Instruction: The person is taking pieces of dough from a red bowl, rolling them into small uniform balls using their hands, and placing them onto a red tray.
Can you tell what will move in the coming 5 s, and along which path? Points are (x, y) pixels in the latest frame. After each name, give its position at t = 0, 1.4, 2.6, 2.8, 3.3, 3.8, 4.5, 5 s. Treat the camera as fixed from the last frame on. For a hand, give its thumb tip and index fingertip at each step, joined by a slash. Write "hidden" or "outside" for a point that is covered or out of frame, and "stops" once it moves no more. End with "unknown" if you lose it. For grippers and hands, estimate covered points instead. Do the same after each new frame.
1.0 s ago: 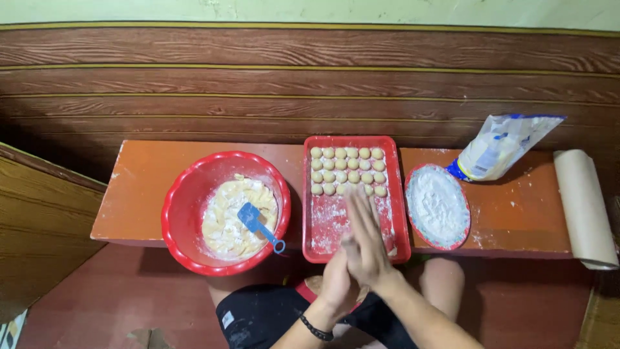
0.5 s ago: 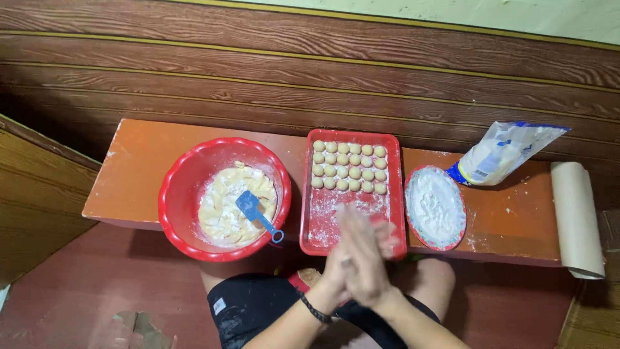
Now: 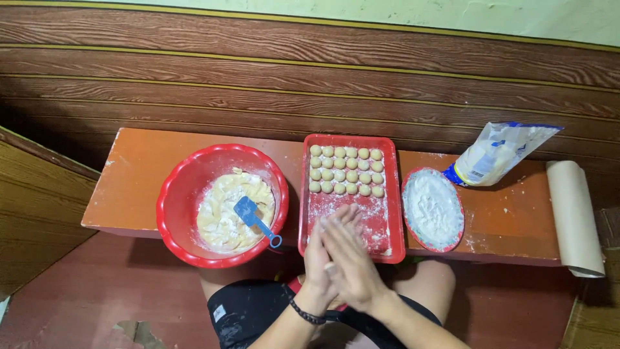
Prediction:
small pale dough ball: hidden (359, 227) (359, 243) (359, 242) (361, 233) (360, 237) (368, 243) (368, 245)
left hand: (322, 219)/(351, 207) (347, 230)/(349, 222) (350, 241)/(355, 237) (348, 234)/(352, 233) (345, 229)/(351, 221) (344, 227)/(348, 224) (344, 245)/(348, 239) (346, 247)/(348, 242)
right hand: (328, 262)/(321, 225) (360, 241)/(360, 215) (363, 243)/(351, 234) (364, 241)/(351, 231) (362, 242)/(359, 221) (360, 237)/(352, 224) (345, 240)/(351, 250) (348, 244)/(353, 252)

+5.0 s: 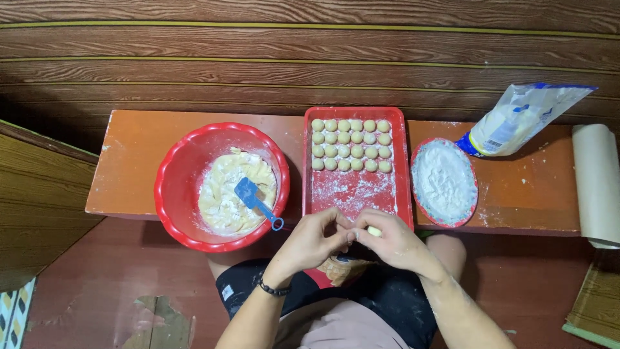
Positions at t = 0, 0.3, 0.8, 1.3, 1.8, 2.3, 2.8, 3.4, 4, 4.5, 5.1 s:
small pale dough ball: (374, 231) (352, 226) (330, 230) (341, 230) (352, 230) hidden hidden (347, 217) (357, 222) (355, 220) (352, 220)
left hand: (351, 234)/(353, 228) (335, 197)/(357, 195) (328, 197)/(342, 208) (326, 199)/(361, 181) (349, 202)/(359, 187) (363, 213)/(377, 204) (342, 193)/(364, 190) (338, 200)/(360, 202) (348, 212)/(362, 214) (360, 217)/(367, 213) (352, 217)/(358, 213)
right hand: (353, 230)/(357, 238) (349, 227)/(342, 200) (379, 207)/(365, 195) (324, 262)/(317, 206) (379, 217)/(366, 172) (366, 210)/(365, 167) (331, 248)/(328, 202) (351, 235)/(348, 207) (354, 228)/(352, 207) stops

